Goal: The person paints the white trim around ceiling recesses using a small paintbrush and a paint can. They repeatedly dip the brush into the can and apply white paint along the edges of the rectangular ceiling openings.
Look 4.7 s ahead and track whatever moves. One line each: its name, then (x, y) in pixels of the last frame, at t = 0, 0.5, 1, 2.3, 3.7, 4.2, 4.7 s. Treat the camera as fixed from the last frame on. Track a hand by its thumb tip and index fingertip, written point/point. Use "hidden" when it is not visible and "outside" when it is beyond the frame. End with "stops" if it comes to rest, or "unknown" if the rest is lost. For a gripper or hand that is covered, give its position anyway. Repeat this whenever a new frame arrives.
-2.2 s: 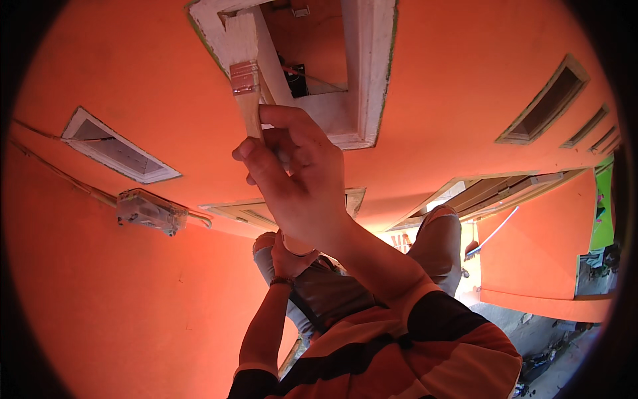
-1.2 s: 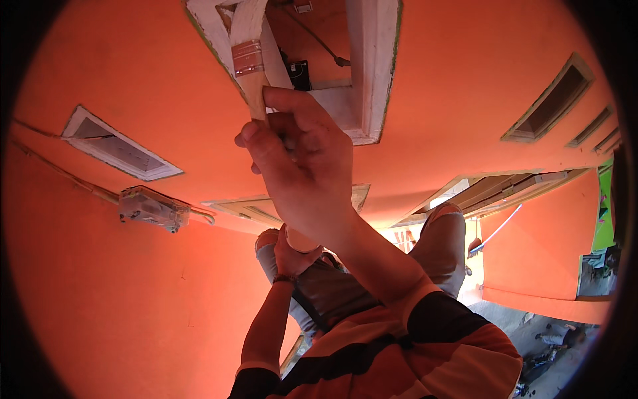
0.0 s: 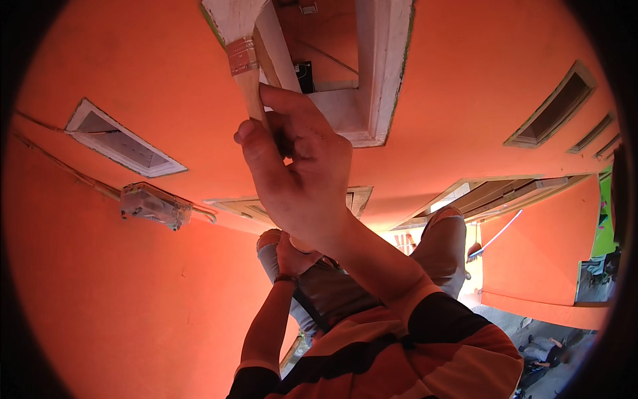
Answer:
wooden-handled paintbrush: (242, 57) (243, 68) (277, 81) (264, 52) (245, 52) (259, 47) (274, 37)
small cup of white paint: (301, 244) (301, 245) (305, 237) hidden (307, 233) stops
right hand: (248, 127)/(258, 95) (255, 138)/(265, 102) (282, 140)/(288, 111) (251, 111)/(275, 78) (280, 115)/(274, 63) (329, 86)/(295, 53) (348, 67)/(307, 34)

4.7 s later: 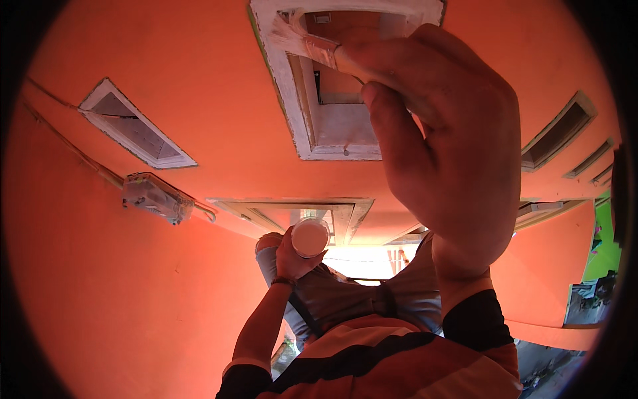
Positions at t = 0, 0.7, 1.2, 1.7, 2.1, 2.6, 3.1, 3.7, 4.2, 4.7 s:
wooden-handled paintbrush: (321, 52) (355, 45) (308, 40) (280, 39) (328, 41) (320, 34) (304, 28) (312, 46) (310, 37) (317, 38)
right hand: (381, 89)/(352, 55) (412, 94)/(380, 56) (366, 119)/(329, 53) (339, 134)/(311, 56) (381, 124)/(351, 54) (383, 115)/(346, 45) (365, 111)/(329, 42) (373, 137)/(342, 59) (380, 120)/(339, 50) (384, 125)/(346, 50)

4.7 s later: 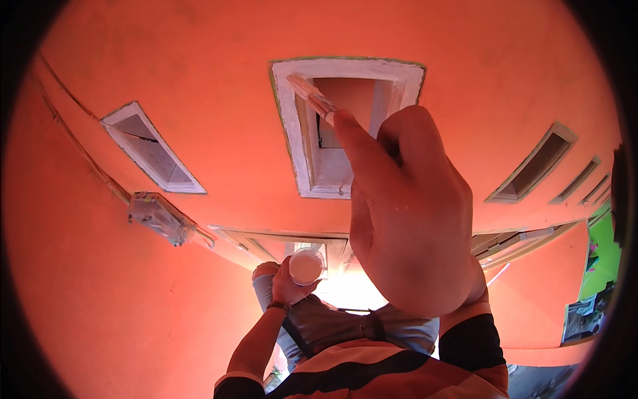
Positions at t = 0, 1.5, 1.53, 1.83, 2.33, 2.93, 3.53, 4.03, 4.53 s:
wooden-handled paintbrush: (323, 107) (407, 127) (397, 126) (400, 124) (383, 150) (398, 124) (385, 118) (383, 133) (415, 140)
right hand: (369, 174)/(343, 118) (414, 196)/(412, 155) (407, 191)/(404, 153) (411, 187)/(407, 146) (405, 194)/(405, 163) (410, 179)/(409, 145) (406, 173)/(405, 139) (407, 178)/(408, 144) (413, 189)/(406, 151)

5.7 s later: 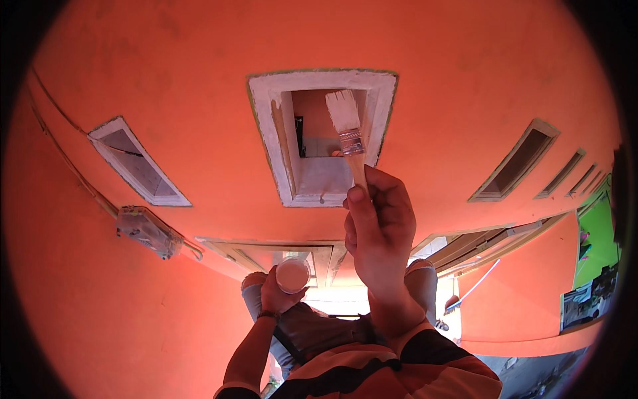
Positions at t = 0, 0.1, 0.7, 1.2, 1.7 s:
wooden-handled paintbrush: (351, 143) (353, 145) (349, 141) (379, 143) (372, 134)
right hand: (355, 191)/(357, 173) (357, 192)/(359, 173) (356, 195)/(359, 175) (377, 193)/(380, 172) (368, 183)/(376, 162)

